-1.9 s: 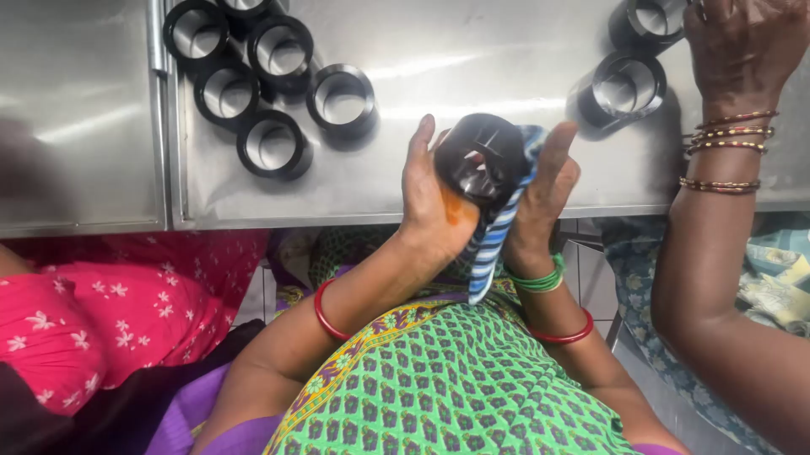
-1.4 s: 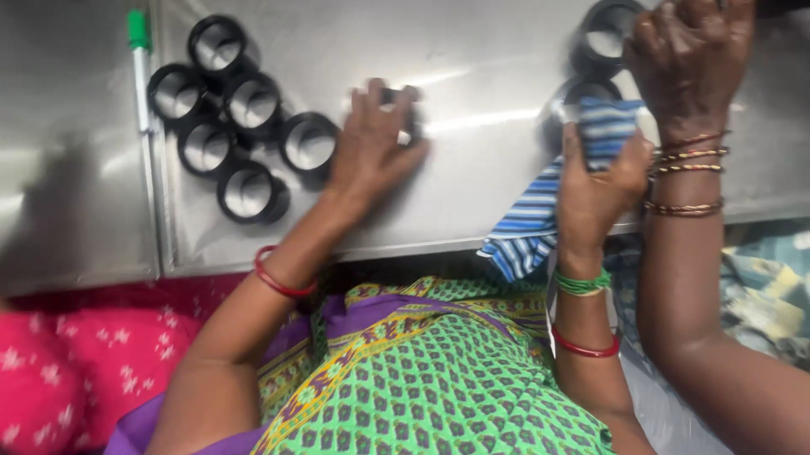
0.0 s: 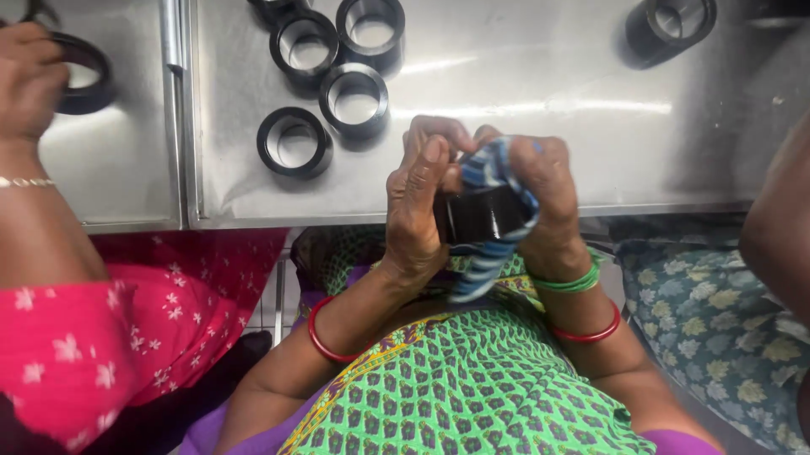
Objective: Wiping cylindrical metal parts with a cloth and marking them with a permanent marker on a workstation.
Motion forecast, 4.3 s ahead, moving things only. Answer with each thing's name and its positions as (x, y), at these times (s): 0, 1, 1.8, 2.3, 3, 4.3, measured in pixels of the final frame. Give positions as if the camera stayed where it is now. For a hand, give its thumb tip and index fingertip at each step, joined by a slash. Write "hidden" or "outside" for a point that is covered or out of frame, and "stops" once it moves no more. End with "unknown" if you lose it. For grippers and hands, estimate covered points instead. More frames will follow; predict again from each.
blue striped cloth: (496, 215) (515, 209) (540, 191) (585, 193) (600, 159) (483, 154)
black metal cylinder: (483, 212) (509, 165) (440, 144) (378, 72) (306, 38) (334, 41)
black metal cylinder: hidden hidden (637, 103) (637, 103) (653, 95) (437, 129)
left hand: (437, 137)/(464, 144) (462, 81)/(509, 114) (475, 164)/(466, 121) (422, 90)/(389, 33) (349, 68)/(331, 26) (372, 115)/(375, 107)
right hand: (517, 130)/(482, 160) (594, 143)/(508, 152) (566, 134)/(550, 154) (617, 127)/(612, 140) (699, 82)/(702, 99) (419, 175)/(437, 152)

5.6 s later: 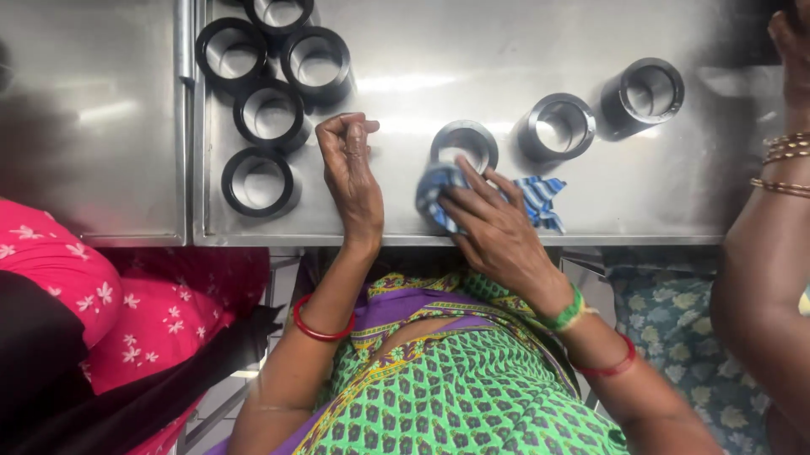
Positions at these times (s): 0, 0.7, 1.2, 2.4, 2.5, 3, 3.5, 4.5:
blue striped cloth: (481, 198) (518, 194) (503, 215) (548, 203) (580, 196) (513, 182) (501, 174) (448, 148)
black metal cylinder: (463, 152) (512, 194) (531, 221) (474, 206) (443, 224) (346, 166) (302, 151) (302, 151)
black metal cylinder: (557, 128) (557, 128) (557, 128) (557, 128) (557, 128) (531, 130) (483, 151) (445, 183)
left hand: (351, 128)/(360, 121) (501, 172)/(494, 175) (470, 165)/(480, 178) (425, 123)/(495, 149) (414, 119)/(488, 153) (377, 165)/(363, 142) (413, 183)/(408, 161) (443, 151)/(469, 150)
right hand: (457, 231)/(444, 198) (478, 221)/(511, 185) (487, 172)/(494, 175) (615, 157)/(589, 183) (649, 144)/(627, 181) (520, 169)/(519, 150) (492, 140)/(497, 124) (428, 176)/(448, 141)

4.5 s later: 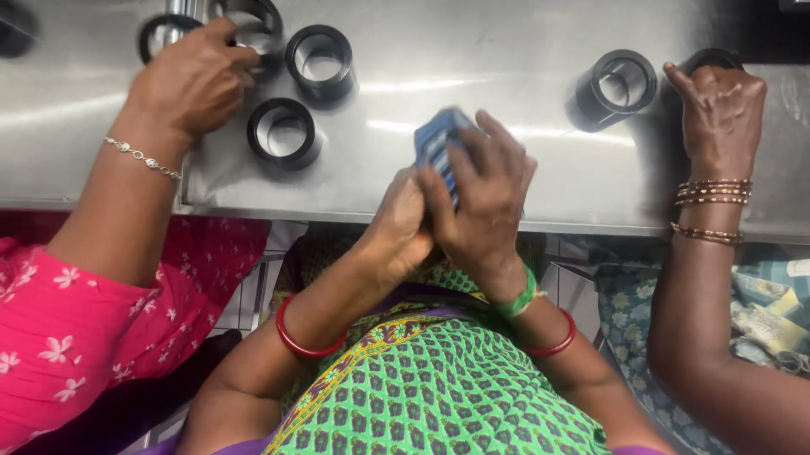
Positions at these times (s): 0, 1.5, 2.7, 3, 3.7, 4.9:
blue striped cloth: (442, 149) (505, 208) (479, 150) (508, 166) (523, 182) (471, 215)
black metal cylinder: (437, 183) (445, 175) (304, 90) (304, 90) hidden hidden
black metal cylinder: (616, 87) (616, 87) (453, 169) (467, 161) (463, 160) (466, 182)
left hand: (436, 153)/(462, 154) (404, 119)/(447, 134) (451, 205)/(443, 140) (453, 204)/(438, 139) (465, 206)/(456, 154) (445, 133)/(449, 106)
right hand: (420, 175)/(442, 142) (531, 129)/(504, 162) (476, 175)/(473, 147) (494, 188)/(496, 166) (532, 129)/(526, 131) (498, 121)/(464, 156)

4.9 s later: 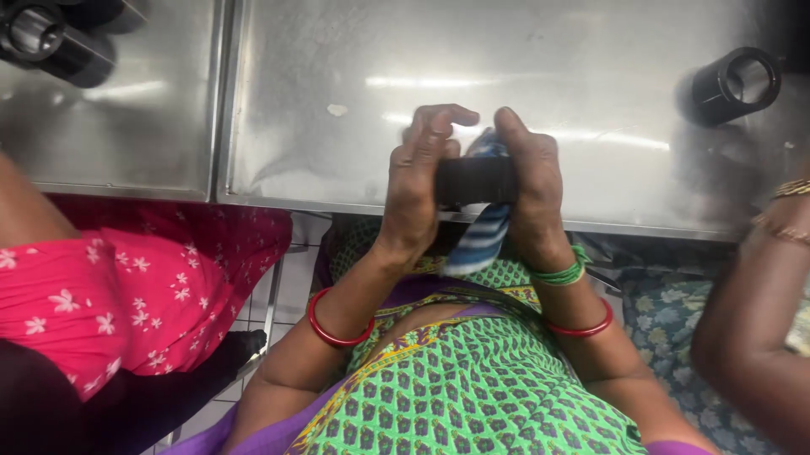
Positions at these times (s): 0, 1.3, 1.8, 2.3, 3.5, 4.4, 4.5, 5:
blue striped cloth: (483, 215) (686, 156) (520, 190) (531, 158) (492, 168) (496, 189) (501, 183) (539, 165)
black metal cylinder: (476, 181) (354, 100) (322, 59) stops
black metal cylinder: (735, 86) (779, 90) (514, 155) (503, 132) (485, 141) (483, 156) (484, 153) (478, 133)
left hand: (454, 130)/(463, 102) (385, 118)/(357, 74) (480, 175)/(483, 105) (488, 191)/(483, 101) (445, 116)/(464, 116) (465, 91)/(485, 110) (464, 87)/(491, 109) (467, 118)/(459, 139)
right hand: (516, 120)/(480, 154) (749, 120)/(780, 103) (736, 84)/(732, 96) (518, 161)/(530, 145) (530, 96)/(487, 110) (514, 93)/(499, 151) (545, 81)/(506, 137) (555, 84)/(550, 110)

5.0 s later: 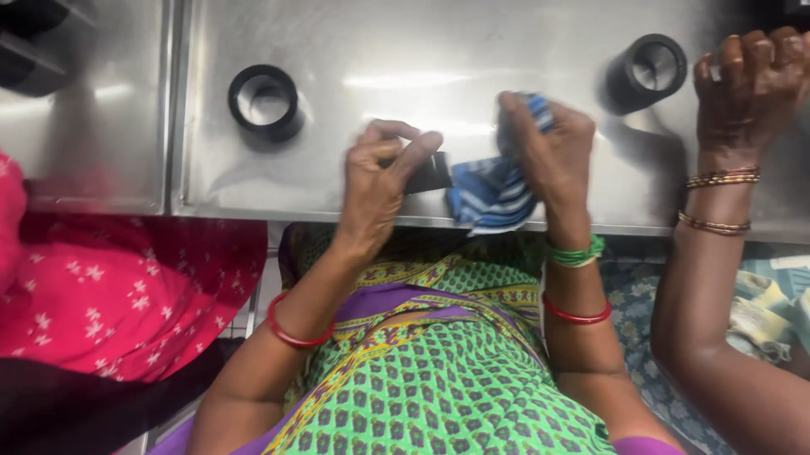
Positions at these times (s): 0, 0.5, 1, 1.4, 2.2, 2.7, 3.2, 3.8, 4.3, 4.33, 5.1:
blue striped cloth: (502, 177) (617, 123) (506, 172) (516, 151) (470, 196) (529, 218) (537, 202) (555, 207) (488, 195) (493, 193) (502, 205)
black metal cylinder: (424, 171) (314, 136) (354, 76) (354, 76) (354, 76) (354, 76) (354, 76) (354, 76) (354, 76) (354, 76) hidden
black metal cylinder: (647, 72) (642, 70) (486, 170) (501, 169) (474, 182) (464, 182) (473, 178) (484, 182) (479, 225) (479, 228) (463, 216)
left hand: (424, 139)/(420, 158) (385, 171)/(349, 159) (414, 181)/(399, 162) (427, 184)/(415, 174) (405, 186)/(398, 169) (447, 204)/(431, 176) (479, 232)/(470, 171) (499, 231)/(477, 223) (475, 196)/(499, 199) (471, 196)/(495, 197) (435, 158)/(458, 165)
right hand: (511, 97)/(509, 122) (631, 98)/(653, 84) (503, 187)/(503, 164) (501, 186)/(514, 159) (591, 120)/(598, 97) (588, 119)/(565, 101) (586, 130)/(573, 101) (638, 125)/(624, 99) (640, 128)/(609, 115) (637, 129)/(610, 115) (609, 102)/(565, 91)

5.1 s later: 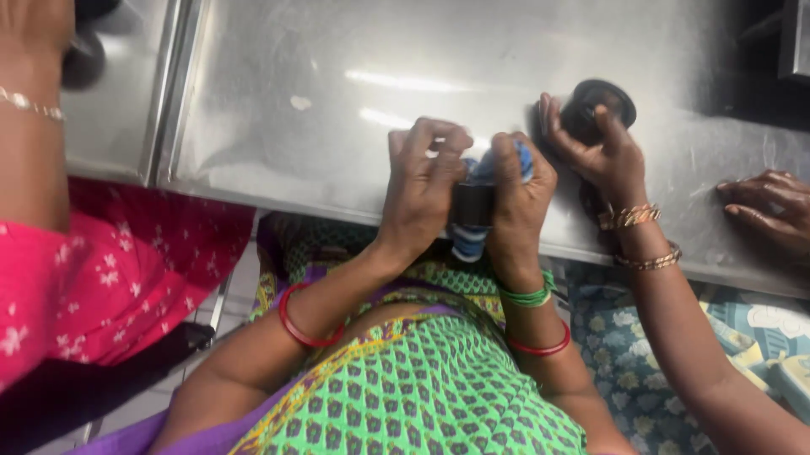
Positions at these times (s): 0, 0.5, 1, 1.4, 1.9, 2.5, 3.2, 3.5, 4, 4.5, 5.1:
blue striped cloth: (487, 196) (513, 179) (546, 167) (533, 162) (601, 119) (483, 140) (520, 225) (541, 239) (515, 185) (476, 182) (508, 186)
black metal cylinder: (472, 203) (408, 145) (228, 0) outside stops
black metal cylinder: (599, 111) (599, 111) (599, 111) (599, 111) (637, 99) (499, 140) (514, 151) (498, 157) (498, 157) (503, 153) (483, 128)
left hand: (449, 138)/(466, 150) (393, 97)/(419, 119) (269, 52)/(243, 39) (381, 56)/(371, 41) (491, 136)/(502, 114) (472, 187)/(491, 93) (497, 212)/(525, 122) (517, 214)/(514, 188) (418, 115)/(433, 89) (438, 120)/(439, 101) (454, 182)/(454, 158)
right hand: (606, 110)/(567, 92) (635, 96)/(602, 85) (658, 92)/(652, 90) (623, 103)/(642, 75) (573, 107)/(614, 79) (472, 164)/(474, 126) (530, 222)/(510, 206) (584, 213)/(571, 216) (526, 158)/(548, 137) (466, 101)/(486, 111) (517, 144)/(533, 147)

